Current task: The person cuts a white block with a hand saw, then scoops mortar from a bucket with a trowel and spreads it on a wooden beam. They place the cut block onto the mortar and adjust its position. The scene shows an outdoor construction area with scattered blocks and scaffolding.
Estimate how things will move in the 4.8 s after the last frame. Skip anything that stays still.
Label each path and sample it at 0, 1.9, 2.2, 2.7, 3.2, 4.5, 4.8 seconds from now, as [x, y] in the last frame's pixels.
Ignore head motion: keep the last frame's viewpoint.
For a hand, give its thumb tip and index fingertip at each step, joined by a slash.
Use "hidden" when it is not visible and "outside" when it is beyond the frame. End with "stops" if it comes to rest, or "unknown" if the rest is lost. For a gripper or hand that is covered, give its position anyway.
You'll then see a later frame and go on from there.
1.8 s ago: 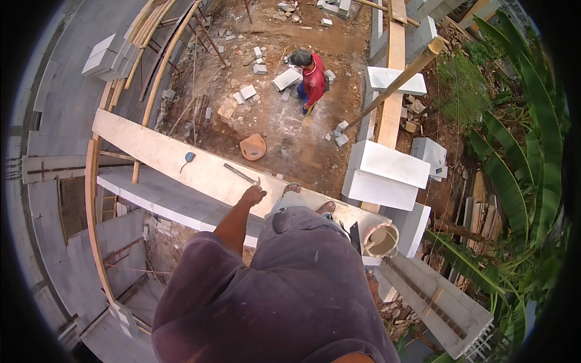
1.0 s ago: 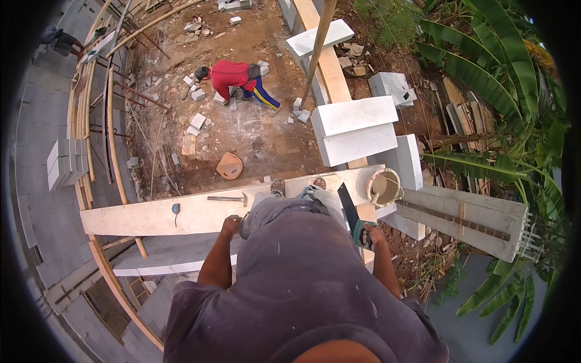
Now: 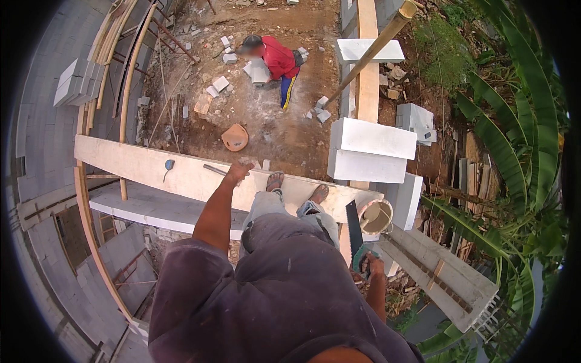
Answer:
hand saw with green handle: [356, 236] [332, 258] [321, 261] [312, 270] [309, 272] hidden hidden
large white block: [258, 71] [290, 150] [359, 170] [410, 155] [389, 143] stops
left hand: [254, 166]/[248, 162] [269, 159]/[247, 145] [329, 182]/[329, 150] [408, 150]/[397, 123] [375, 130]/[368, 124] [276, 130]/[263, 133] [281, 132]/[255, 136]
right hand: [368, 253]/[367, 258] [335, 277]/[334, 281] [320, 279]/[318, 284] [309, 286]/[307, 290] [309, 289]/[307, 293] [323, 281]/[321, 285] [321, 278]/[319, 282]

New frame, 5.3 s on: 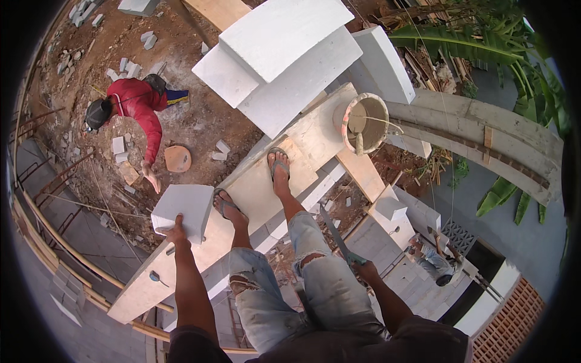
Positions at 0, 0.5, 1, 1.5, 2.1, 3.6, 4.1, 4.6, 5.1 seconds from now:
hand saw with green handle: [338, 240] [329, 246] [323, 257] [319, 255] [374, 222] [313, 45] [396, 134] [398, 161] [392, 174]
small white block: [183, 211] [232, 209] [307, 96] [312, 82] [317, 83] [317, 83] [317, 83] [317, 83] hidden
white block: hidden hidden hidden hidden [129, 133] [144, 200] [199, 246] [355, 136] [342, 72]
left hand: [180, 215]/[158, 229] [229, 219]/[184, 191] [302, 108]/[269, 111] [302, 92]/[274, 86] [206, 204]/[196, 205] [143, 218]/[146, 220] [218, 279]/[187, 258] [348, 191]/[357, 142] [338, 90]/[305, 66]
right hand: [351, 264]/[354, 268] [335, 274]/[336, 273] [333, 287]/[334, 291] [331, 290]/[333, 290] [383, 275]/[386, 271] [327, 111]/[337, 96] [401, 189]/[394, 190] [398, 215]/[394, 212] [395, 227]/[395, 225]

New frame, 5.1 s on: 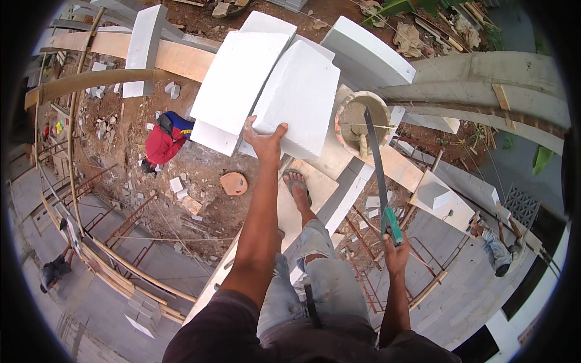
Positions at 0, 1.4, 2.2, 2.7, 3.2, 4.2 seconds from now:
hand saw with green handle: [380, 180] [270, 150] [271, 200] [358, 273] [351, 287] [285, 272]
white block: [295, 98] [286, 107] stops
white block with rough end: hidden [190, 205] [208, 231] [222, 241] [317, 212] [418, 148]
left hand: [282, 126]/[251, 116] [206, 228]/[215, 232] [196, 232]/[203, 233] [223, 259]/[190, 240] [304, 237]/[282, 193] [433, 147]/[417, 122]
right hand: [386, 236]/[390, 232] [314, 236]/[324, 227] [312, 280]/[320, 271] [349, 303]/[347, 306] [347, 296]/[342, 299] [273, 289]/[267, 291]

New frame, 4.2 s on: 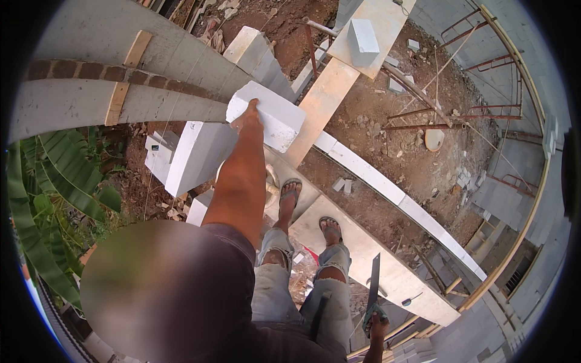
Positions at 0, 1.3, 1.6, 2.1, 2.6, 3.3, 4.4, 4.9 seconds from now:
hand saw with green handle: [373, 290] [357, 293] [362, 292] [359, 311] [324, 316] [319, 302] [349, 302] [345, 301]
white block with rough end: [266, 115] [331, 177] [353, 226] [375, 255] [368, 276] [356, 270] stops
left hand: [257, 100]/[231, 127] [308, 197]/[311, 157] [343, 238]/[360, 212] [366, 268]/[388, 259] [358, 285]/[370, 288] [354, 278]/[360, 280] [351, 275]/[356, 276] [351, 269]/[361, 277]
right hand: [374, 313]/[373, 316] [332, 325]/[335, 327] [335, 328]/[337, 330] [335, 336]/[331, 337] [302, 333]/[297, 331] [307, 316]/[301, 313] [338, 305]/[333, 305] [338, 303]/[333, 301]

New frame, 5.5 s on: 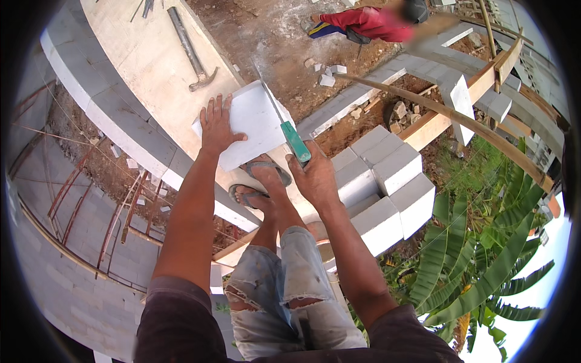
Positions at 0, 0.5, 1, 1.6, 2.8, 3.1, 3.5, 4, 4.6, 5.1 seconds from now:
hand saw with green handle: [280, 113] [270, 102] [270, 104] [277, 125] [283, 135] [281, 137] [269, 111] [271, 113] [303, 181] [299, 180]
right hand: [293, 167]/[302, 164] [290, 165]/[299, 160] [290, 165]/[303, 152] [300, 188]/[313, 165] [304, 194]/[315, 171] [304, 199]/[317, 175] [295, 159]/[303, 141] [289, 152]/[297, 137] [324, 233]/[331, 207] [320, 227]/[325, 202]

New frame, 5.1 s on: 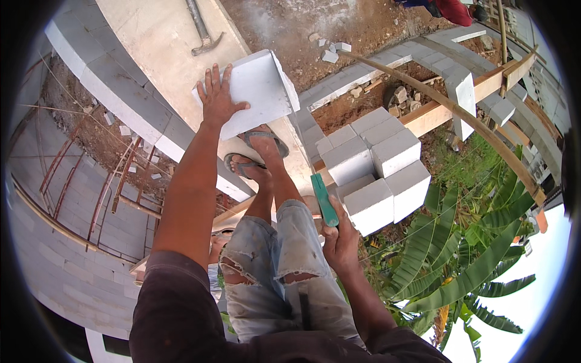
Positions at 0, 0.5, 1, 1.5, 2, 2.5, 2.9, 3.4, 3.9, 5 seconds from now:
hand saw with green handle: [307, 154] [303, 145] [304, 148] [302, 146] [297, 135] [296, 125] [283, 77] [285, 76] [289, 84] [285, 93]
right hand: [324, 205]/[329, 180] [328, 205]/[329, 184] [330, 206]/[335, 180] [326, 197]/[331, 173] [326, 184]/[327, 162] [320, 172]/[323, 154] [295, 84]/[299, 83] [293, 77]/[300, 80] [301, 87]/[305, 90] [308, 140]/[314, 126]

